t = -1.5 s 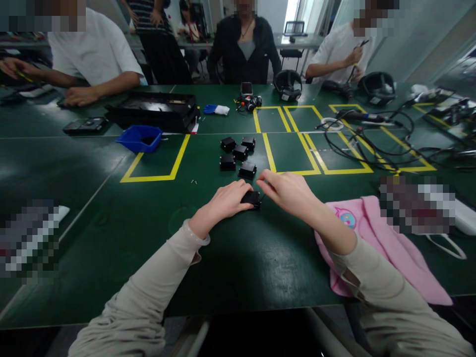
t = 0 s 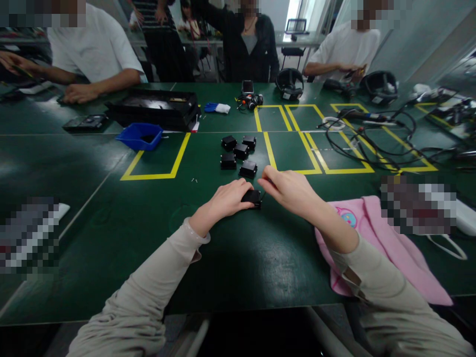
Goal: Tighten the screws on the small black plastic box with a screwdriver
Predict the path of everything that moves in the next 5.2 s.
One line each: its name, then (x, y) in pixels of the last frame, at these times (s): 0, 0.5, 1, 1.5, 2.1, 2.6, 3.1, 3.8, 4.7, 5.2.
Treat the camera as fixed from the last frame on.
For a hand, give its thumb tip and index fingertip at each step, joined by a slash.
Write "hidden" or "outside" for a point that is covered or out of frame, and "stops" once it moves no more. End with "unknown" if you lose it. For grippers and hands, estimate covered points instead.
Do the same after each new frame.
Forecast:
left hand: (253, 204)/(252, 192) (254, 204)/(252, 192) (253, 205)/(252, 192) (254, 204)/(252, 193) (254, 204)/(253, 192) (254, 204)/(253, 192) (253, 204)/(253, 192) (254, 204)/(256, 191) (255, 205)/(260, 186) (255, 205)/(260, 186)

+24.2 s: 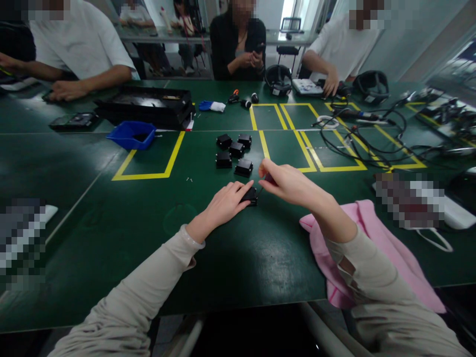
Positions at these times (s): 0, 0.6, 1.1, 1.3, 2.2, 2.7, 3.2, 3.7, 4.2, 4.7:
right hand: (261, 183)/(260, 178) (260, 179)/(260, 178) (267, 175)/(270, 176) (270, 176)/(272, 176) (258, 180)/(262, 181) (260, 180)/(262, 180) stops

